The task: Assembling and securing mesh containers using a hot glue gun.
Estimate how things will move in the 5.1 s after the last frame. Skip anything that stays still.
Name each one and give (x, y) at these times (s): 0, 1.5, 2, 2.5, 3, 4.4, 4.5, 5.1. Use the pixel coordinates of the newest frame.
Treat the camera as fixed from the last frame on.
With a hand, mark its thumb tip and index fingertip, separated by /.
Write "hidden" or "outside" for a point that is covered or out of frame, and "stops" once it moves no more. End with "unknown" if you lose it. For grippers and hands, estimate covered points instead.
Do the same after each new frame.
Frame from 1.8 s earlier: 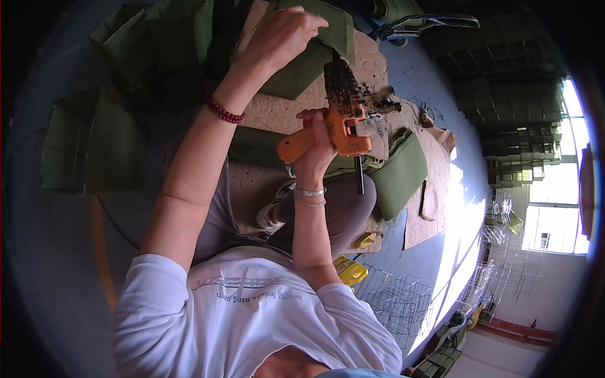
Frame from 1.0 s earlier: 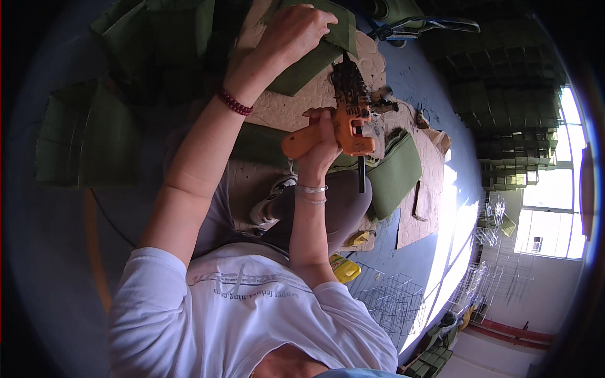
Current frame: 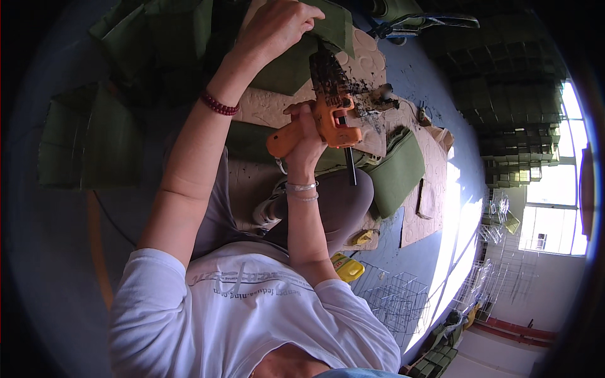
orange hot glue gun: (327, 109) (314, 112) (301, 99) (311, 104) (436, 127) (371, 124) stops
green fabric-covered mesh container: (301, 49) (300, 43) (303, 36) (304, 37) (307, 40) (313, 44) (312, 44) (317, 42)
left hand: (313, 19)/(317, 12) (296, 15)/(300, 6) (296, 14)/(300, 5) (299, 17)/(301, 8) (282, 34)/(296, 22) (299, 70)/(297, 76) (294, 70)/(290, 75) (304, 52)/(307, 71)
right hand: (303, 108)/(312, 99) (286, 116)/(292, 106) (273, 103)/(277, 97) (286, 107)/(290, 97) (420, 122)/(420, 121) (364, 66)/(343, 66) (366, 68)/(345, 65) (358, 72)/(333, 79)

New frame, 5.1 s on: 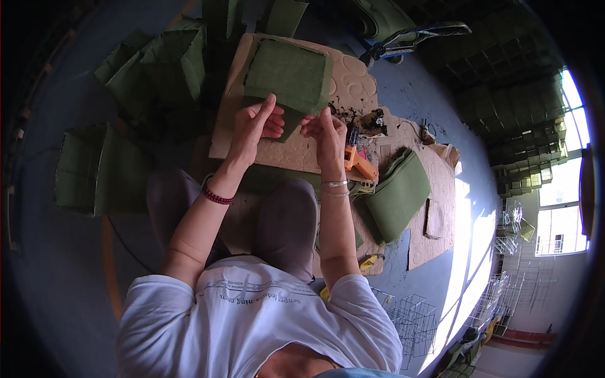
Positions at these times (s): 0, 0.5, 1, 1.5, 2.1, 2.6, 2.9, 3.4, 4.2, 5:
left hand: (272, 99)/(281, 114) (290, 106)/(291, 119) (289, 104)/(289, 118) (273, 98)/(276, 110) (270, 98)/(272, 110) (258, 95)/(261, 106) (257, 96)/(262, 106) (254, 92)/(260, 103) (253, 93)/(258, 102) (249, 94)/(254, 104)
right hand: (329, 108)/(308, 118) (310, 112)/(306, 113) (308, 112)/(307, 110) (285, 104)/(281, 109) (283, 99)/(279, 104) (269, 96)/(263, 106) (269, 97)/(266, 105) (275, 97)/(270, 106) (336, 97)/(323, 103) (328, 84)/(319, 84)

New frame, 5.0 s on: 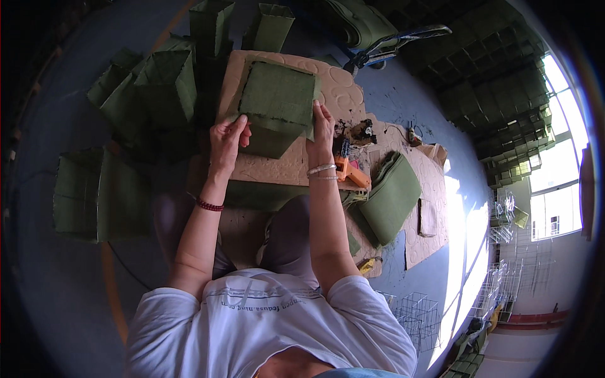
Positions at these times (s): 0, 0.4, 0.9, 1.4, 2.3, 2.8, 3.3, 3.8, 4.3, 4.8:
green fabric-covered mesh container: (276, 106) (279, 106) (280, 105) (279, 105) (281, 103) (284, 104) (288, 102) (291, 102) (292, 101) (300, 112)
left hand: (245, 116)/(250, 125) (246, 116)/(252, 125) (247, 117)/(252, 125) (248, 116)/(253, 125) (276, 125)/(279, 132) (269, 126)/(268, 132) (246, 120)/(254, 124) (269, 120)/(270, 126) (263, 120)/(257, 127) (239, 113)/(248, 107)
right hand: (318, 100)/(309, 101) (319, 88)/(310, 90) (322, 80)/(313, 83) (320, 96)/(312, 98) (319, 126)/(306, 134) (308, 126)/(303, 132) (324, 119)/(319, 121) (300, 116)/(295, 120) (318, 126)/(309, 125) (357, 116)/(343, 106)

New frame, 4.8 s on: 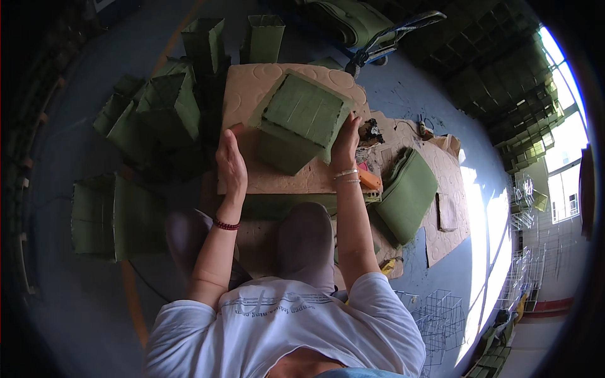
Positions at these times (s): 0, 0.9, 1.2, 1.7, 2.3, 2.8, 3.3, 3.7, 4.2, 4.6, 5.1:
orange hot glue gun: (368, 178) (368, 178) (368, 178) (368, 178) (368, 178) (368, 178) (355, 172) (378, 161) (391, 182) (367, 181) (361, 149)
left hand: (236, 130)/(246, 121) (272, 91)/(276, 77) (273, 77)/(275, 67) (283, 72)/(282, 65) (281, 76)/(275, 67) (307, 112)/(287, 76) (316, 155)/(305, 103) (317, 159)/(303, 102) (317, 162)/(300, 101) stops
right hand: (358, 116)/(343, 108) (334, 105)/(327, 108) (346, 105)/(333, 112) (340, 108)/(328, 113) (330, 121)/(321, 124) (357, 180)/(364, 178) (361, 181)/(367, 166) (370, 171)/(375, 169) (384, 183)/(375, 182) (362, 185)/(355, 181) (359, 154)/(351, 156)

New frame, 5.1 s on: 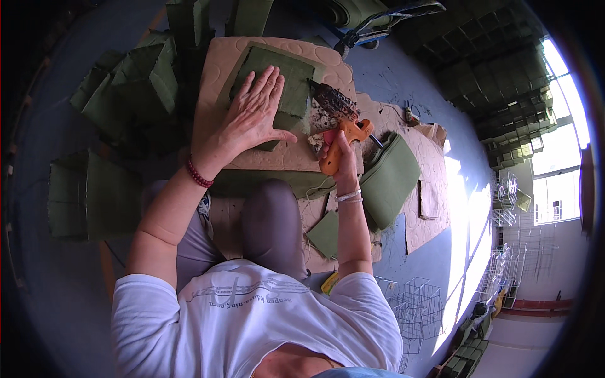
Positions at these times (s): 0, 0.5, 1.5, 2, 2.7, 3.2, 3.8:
orange hot glue gun: (342, 123) (343, 122) (339, 114) (372, 160) (325, 147) (322, 141) (322, 141)
right hand: (341, 132)/(332, 133) (341, 131)/(333, 134) (336, 120)/(327, 124) (360, 162)/(356, 161) (334, 157)/(340, 142) (338, 141)/(349, 127) (346, 79)/(326, 65)

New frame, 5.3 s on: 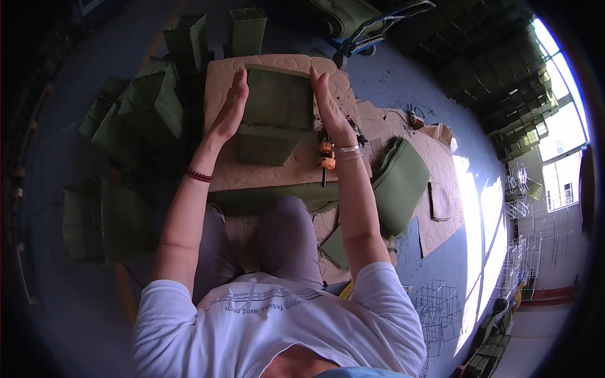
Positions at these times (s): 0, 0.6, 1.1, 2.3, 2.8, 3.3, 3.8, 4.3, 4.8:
green fabric-covered mesh container: (275, 112) (280, 112) (279, 111) (282, 102) (197, 34) (114, 44) (118, 63) (97, 115) (97, 115)
left hand: (239, 82)/(242, 70) (245, 88)/(241, 77) (243, 68)/(246, 61) (237, 119)/(237, 128) (148, 22)/(150, 27) (106, 26)/(98, 32) (139, 67)/(136, 70) (136, 97)/(133, 102) (99, 235)/(100, 234)
right hand: (324, 78)/(313, 70) (329, 108)/(307, 99) (331, 92)/(315, 85) (316, 127)/(300, 117) (273, 107)/(259, 109) (257, 105)/(253, 103) (287, 136)/(281, 132) (297, 158)/(297, 161) (274, 165)/(281, 174)

